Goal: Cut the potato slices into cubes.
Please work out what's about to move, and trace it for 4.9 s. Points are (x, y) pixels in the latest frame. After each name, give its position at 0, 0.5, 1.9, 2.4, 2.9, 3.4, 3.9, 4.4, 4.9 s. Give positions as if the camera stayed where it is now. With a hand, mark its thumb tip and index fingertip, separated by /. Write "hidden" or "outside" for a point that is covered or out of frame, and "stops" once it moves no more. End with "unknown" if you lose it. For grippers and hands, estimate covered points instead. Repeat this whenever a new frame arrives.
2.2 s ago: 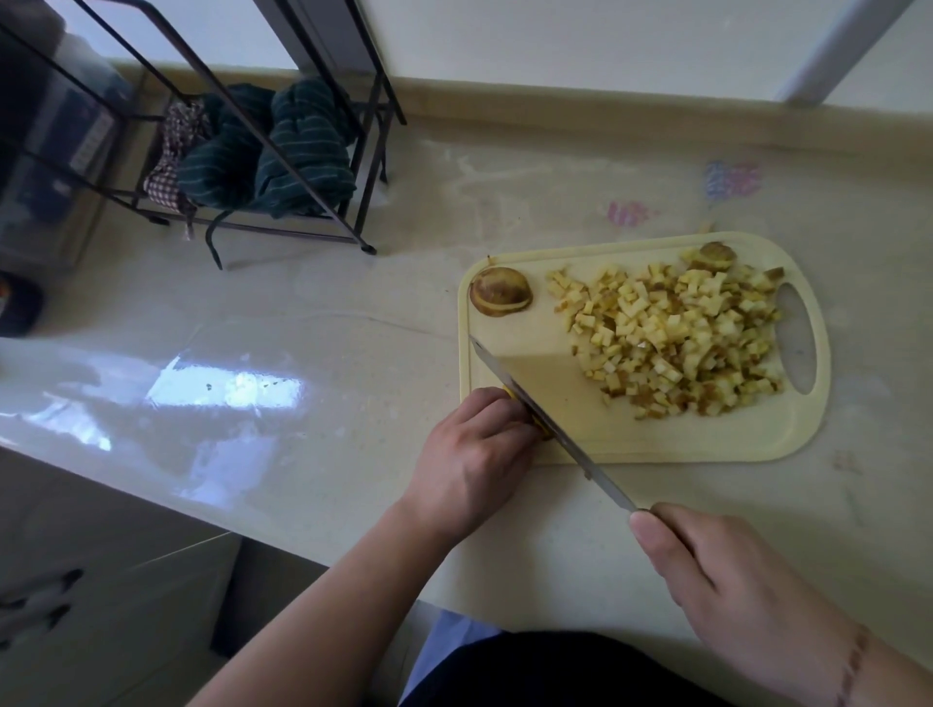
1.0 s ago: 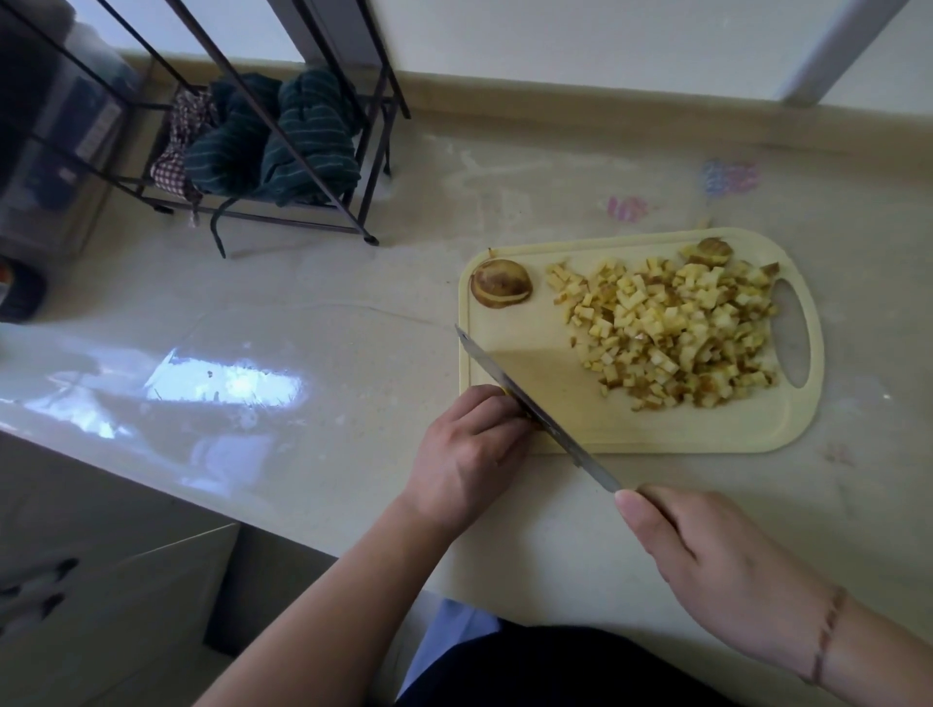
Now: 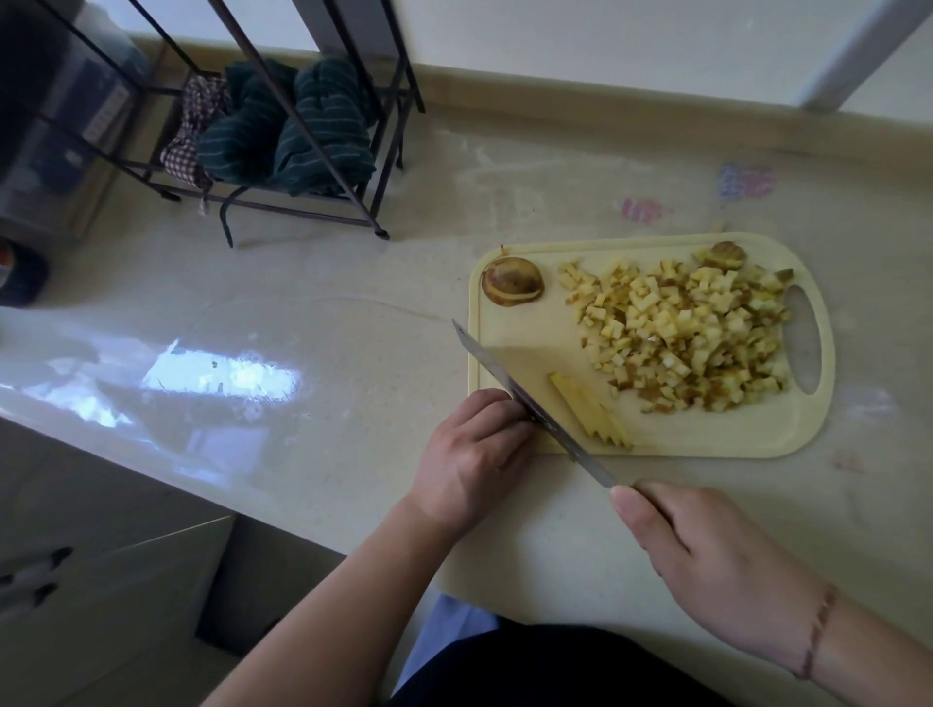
cleaver with wooden handle: (544, 417) (554, 389) (541, 501) (743, 588) (764, 549) (708, 483) (684, 448) (687, 449) (680, 446)
bunch of potato strips: (583, 408) (583, 408) (583, 415) (588, 418) (587, 415) (542, 378) (550, 377) (543, 377) (551, 378)
left hand: (525, 422)/(525, 419) (522, 416)/(524, 412) (536, 422)/(554, 406) (565, 429)/(627, 394) (576, 417)/(580, 389) (541, 373)/(526, 351) (533, 401)/(536, 357) (516, 402)/(502, 368) (545, 389)/(536, 382)
right hand: (624, 493)/(662, 547) (614, 456)/(650, 511) (628, 633)/(616, 548) (848, 700)/(833, 674) (905, 691)/outside (830, 632)/(798, 620) (769, 574)/(755, 594) (778, 580)/(755, 597) (759, 570)/(749, 598)

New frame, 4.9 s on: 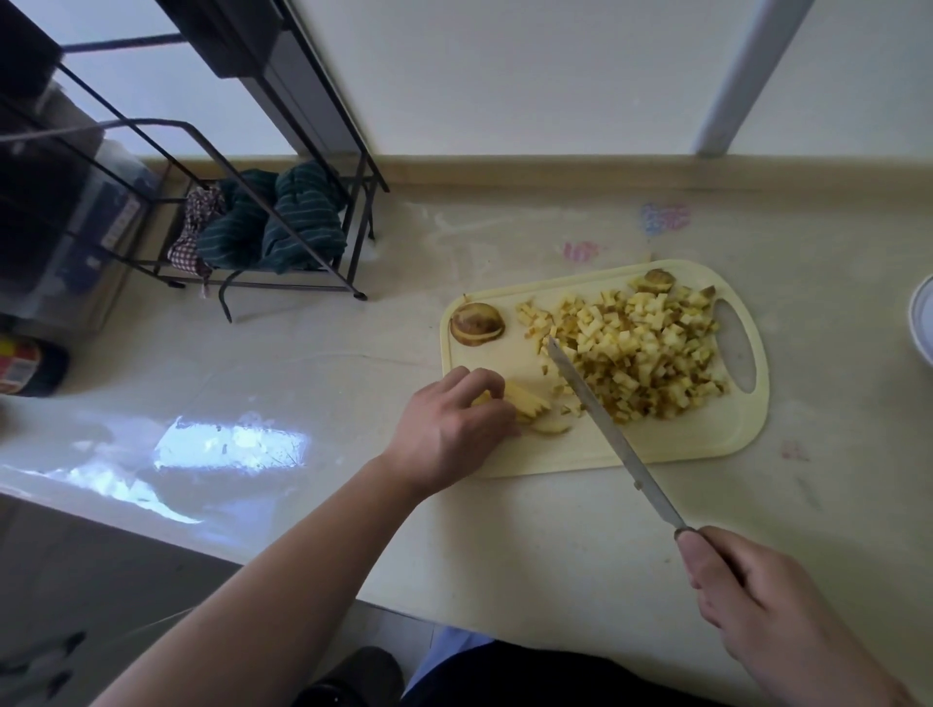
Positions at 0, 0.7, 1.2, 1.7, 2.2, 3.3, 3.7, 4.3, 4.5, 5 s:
cleaver with wooden handle: (622, 448) (624, 442) (600, 450) (579, 441) (552, 437) (567, 421) (563, 424) (565, 435) (566, 439) (547, 411)
left hand: (513, 415)/(506, 410) (491, 387)/(498, 378) (506, 408)/(510, 378) (508, 428)/(485, 386) (499, 425)/(489, 405) (502, 394)/(501, 386) (517, 415)/(502, 387) (517, 406)/(517, 393) (515, 406)/(521, 399) (521, 405)/(516, 405)
right hand: (686, 544)/(707, 582) (685, 539)/(697, 586) (657, 542)/(677, 590) (633, 530)/(652, 566) (598, 516)/(627, 553) (621, 491)/(656, 542) (616, 497)/(650, 549) (626, 515)/(647, 551) (623, 521)/(642, 555) (599, 479)/(624, 538)

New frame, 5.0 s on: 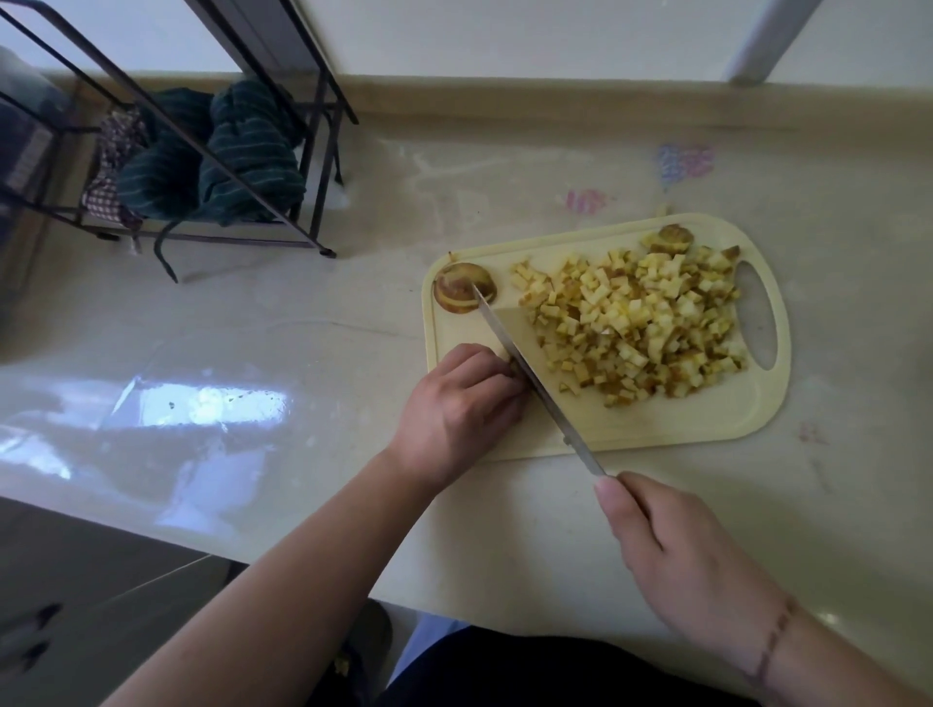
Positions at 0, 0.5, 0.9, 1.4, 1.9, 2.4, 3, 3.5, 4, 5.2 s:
cleaver with wooden handle: (547, 396) (555, 410) (559, 437) (567, 406) (544, 427) (529, 410) (530, 430) (530, 446) (522, 438) (529, 438)
bunch of potato strips: (519, 379) (511, 378) (513, 380) (510, 385) (506, 390) (507, 400) (502, 404) stops
left hand: (514, 381)/(508, 382) (503, 388)/(502, 384) (501, 389)/(502, 390) (505, 389)/(501, 388) (496, 392)/(493, 392) (496, 392)/(490, 392) (487, 397)/(484, 397) (486, 398)/(488, 394) (487, 399)/(489, 392) (490, 402)/(488, 400)
right hand: (608, 481)/(629, 538) (623, 506)/(635, 544) (645, 553)/(622, 567) (628, 495)/(640, 535) (618, 534)/(629, 560) (593, 495)/(617, 551) (592, 525)/(616, 559) (614, 559)/(604, 579) (582, 535)/(589, 564) (596, 529)/(611, 571)

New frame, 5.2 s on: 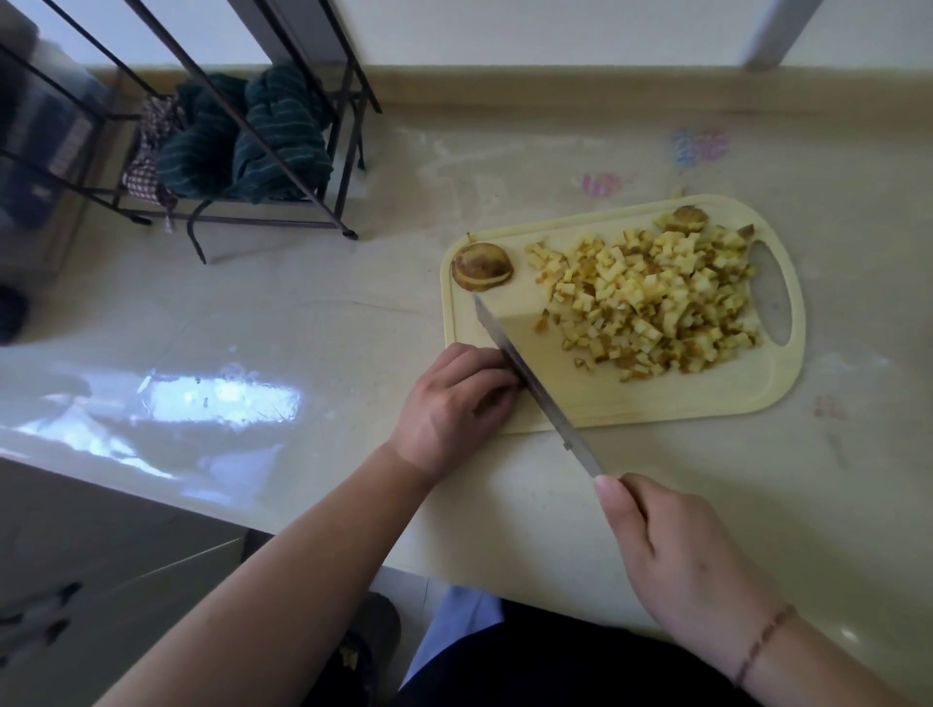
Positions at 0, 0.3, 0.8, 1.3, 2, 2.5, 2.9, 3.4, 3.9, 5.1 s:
cleaver with wooden handle: (547, 404) (538, 369) (541, 381) (540, 414) (549, 368) (517, 402) (501, 381) (509, 386) (499, 401) (493, 409)
bunch of potato strips: (516, 376) (515, 372) (507, 375) (506, 376) (506, 386) (500, 382) (501, 385) (493, 383) (490, 388) (481, 392)
left hand: (507, 378)/(505, 376) (506, 377)/(505, 377) (494, 381)/(490, 377) (494, 377)/(494, 376) (495, 380)/(493, 378) (486, 384)/(488, 383) (487, 381)/(489, 383) (483, 394)/(480, 387) (476, 386)/(476, 386) (470, 399)/(473, 396)
right hand: (614, 486)/(627, 535) (603, 429)/(627, 496) (618, 472)/(646, 528) (611, 507)/(641, 555) (608, 440)/(621, 484) (582, 490)/(617, 547) (551, 449)/(581, 512) (574, 479)/(598, 522) (562, 488)/(597, 542) (551, 494)/(589, 543)

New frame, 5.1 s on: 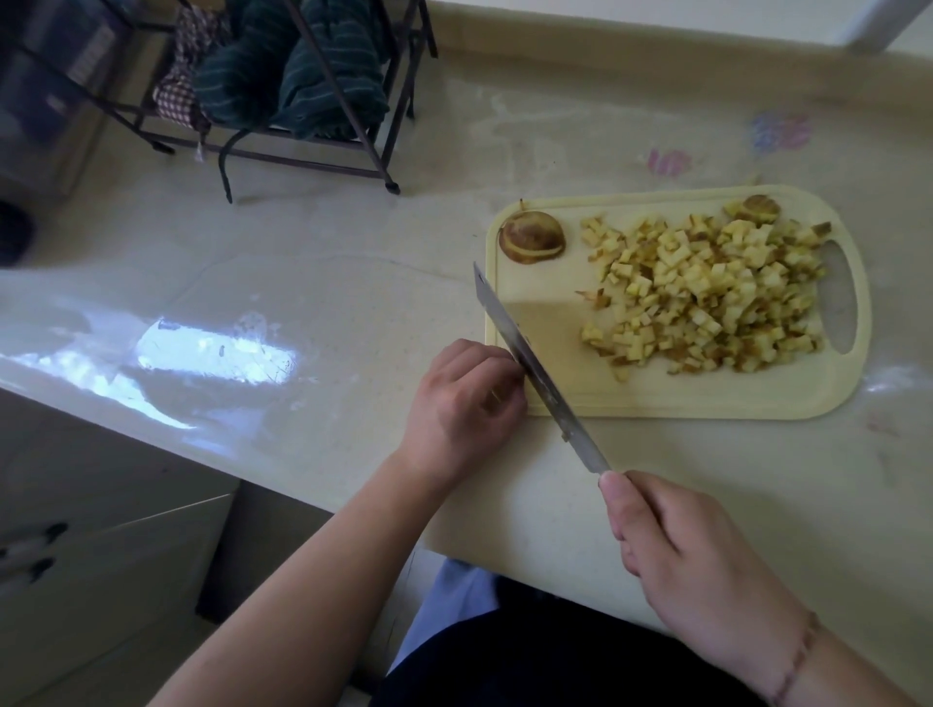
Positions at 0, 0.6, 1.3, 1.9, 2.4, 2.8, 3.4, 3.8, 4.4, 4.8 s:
cleaver with wooden handle: (547, 386) (550, 371) (705, 319) (791, 391) (790, 388) (752, 397) (756, 374) (758, 365) (760, 359) (660, 358)
round potato slices: (532, 254) (532, 254) (532, 254) (532, 254) (532, 254) (532, 254) (547, 249) (536, 299) (548, 296) (542, 327)
potato end piece with brown skin: (532, 233) (532, 233) (532, 233) (532, 233) (532, 233) (532, 233) (546, 233) (540, 268) (542, 236) (543, 214)
left hand: (508, 375)/(511, 372) (506, 376)/(516, 371) (599, 331)/(617, 324) (694, 349)/(679, 351) (743, 317)/(721, 242) (778, 323)/(752, 191) (538, 258)/(552, 212) (535, 287)/(536, 254) (557, 273)/(570, 227) (568, 341)/(525, 310)
right hand: (615, 482)/(634, 536) (621, 460)/(638, 515) (805, 395)/(786, 481) (842, 456)/(850, 415) (822, 451)/(844, 405) (780, 466)/(815, 421) (887, 551)/(854, 492) (854, 510)/(868, 536) (842, 477)/(840, 546) (734, 432)/(706, 507)

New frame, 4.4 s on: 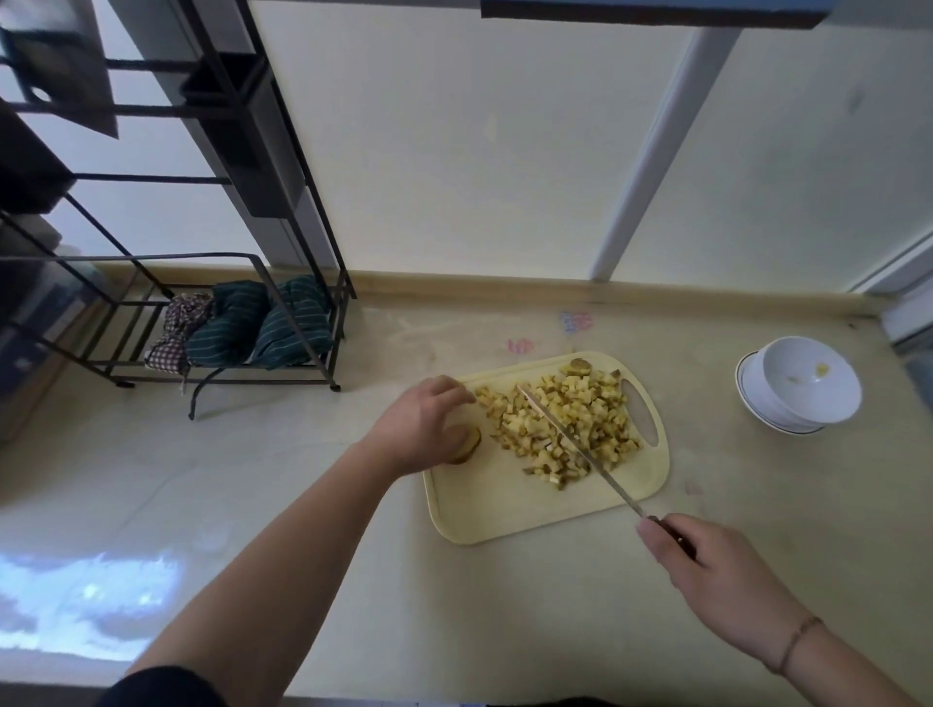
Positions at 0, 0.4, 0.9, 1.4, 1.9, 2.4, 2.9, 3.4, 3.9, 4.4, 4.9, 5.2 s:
cleaver with wooden handle: (593, 462) (544, 474) (543, 485) (533, 488) (536, 483) (523, 478) (528, 485) (514, 473) (515, 474) (527, 497) (509, 473) (506, 488)
round potato slices: (465, 446) (466, 471) (501, 497) (504, 491) (505, 489) (506, 485) (500, 494) (501, 494) (504, 498) (503, 502) stops
left hand: (467, 429)/(469, 397) (486, 477)/(450, 460) (519, 516)/(479, 483) (510, 509)/(506, 498) (511, 507)/(509, 498) (510, 508)/(509, 495) (509, 508)/(505, 500) (508, 508)/(505, 500) (504, 513)/(499, 511) (505, 513)/(502, 506) (505, 511)/(500, 509) (502, 516)/(500, 516)
right hand: (644, 519)/(676, 570) (596, 512)/(600, 570) (601, 512)/(628, 557) (602, 520)/(611, 556) (617, 514)/(625, 549) (583, 506)/(611, 542) (595, 518)/(615, 553) (579, 505)/(607, 550) (583, 510)/(605, 548) (603, 537)/(612, 569) (573, 505)/(603, 542) (579, 522)/(607, 553)

